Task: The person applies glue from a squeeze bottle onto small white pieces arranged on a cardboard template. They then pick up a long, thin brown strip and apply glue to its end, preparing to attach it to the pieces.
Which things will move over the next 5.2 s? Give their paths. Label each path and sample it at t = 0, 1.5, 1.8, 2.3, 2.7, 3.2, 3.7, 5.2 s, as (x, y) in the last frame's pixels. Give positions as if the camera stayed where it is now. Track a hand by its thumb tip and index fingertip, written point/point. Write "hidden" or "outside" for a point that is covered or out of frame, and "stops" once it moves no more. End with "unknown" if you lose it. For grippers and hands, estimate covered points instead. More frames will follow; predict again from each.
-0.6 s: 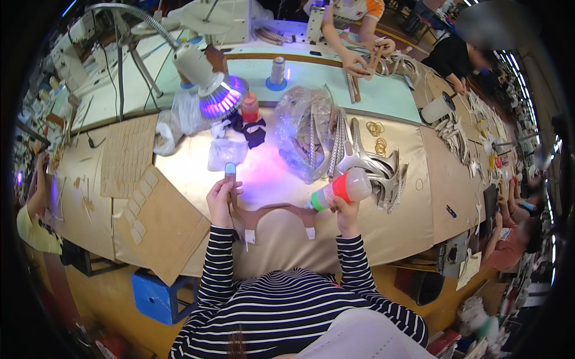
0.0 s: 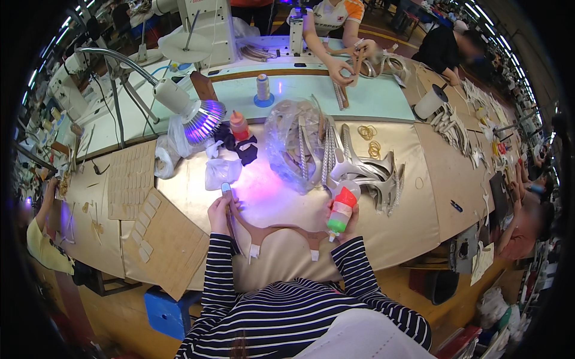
squeeze glue bottle with green cap and red band: (342, 209) (390, 222) (389, 221) (397, 218) (394, 229) stops
brown branching shoe strap with white tabs: (267, 231) (265, 232) (265, 232) (265, 232) (265, 232) (265, 232) (252, 230) (247, 236)
left hand: (227, 197)/(232, 196) (254, 197)/(242, 153) (256, 219)/(240, 175) (249, 245)/(229, 203) (176, 309)/(145, 274) (232, 203)/(216, 199) (250, 217)/(248, 212) (248, 225)/(244, 219)
right hand: (360, 204)/(330, 203) (406, 219)/(380, 213) (405, 217)/(380, 213) (403, 219)/(383, 208) (402, 237)/(388, 229) (359, 241)/(349, 237) (268, 205)/(261, 197) (260, 223)/(253, 212)

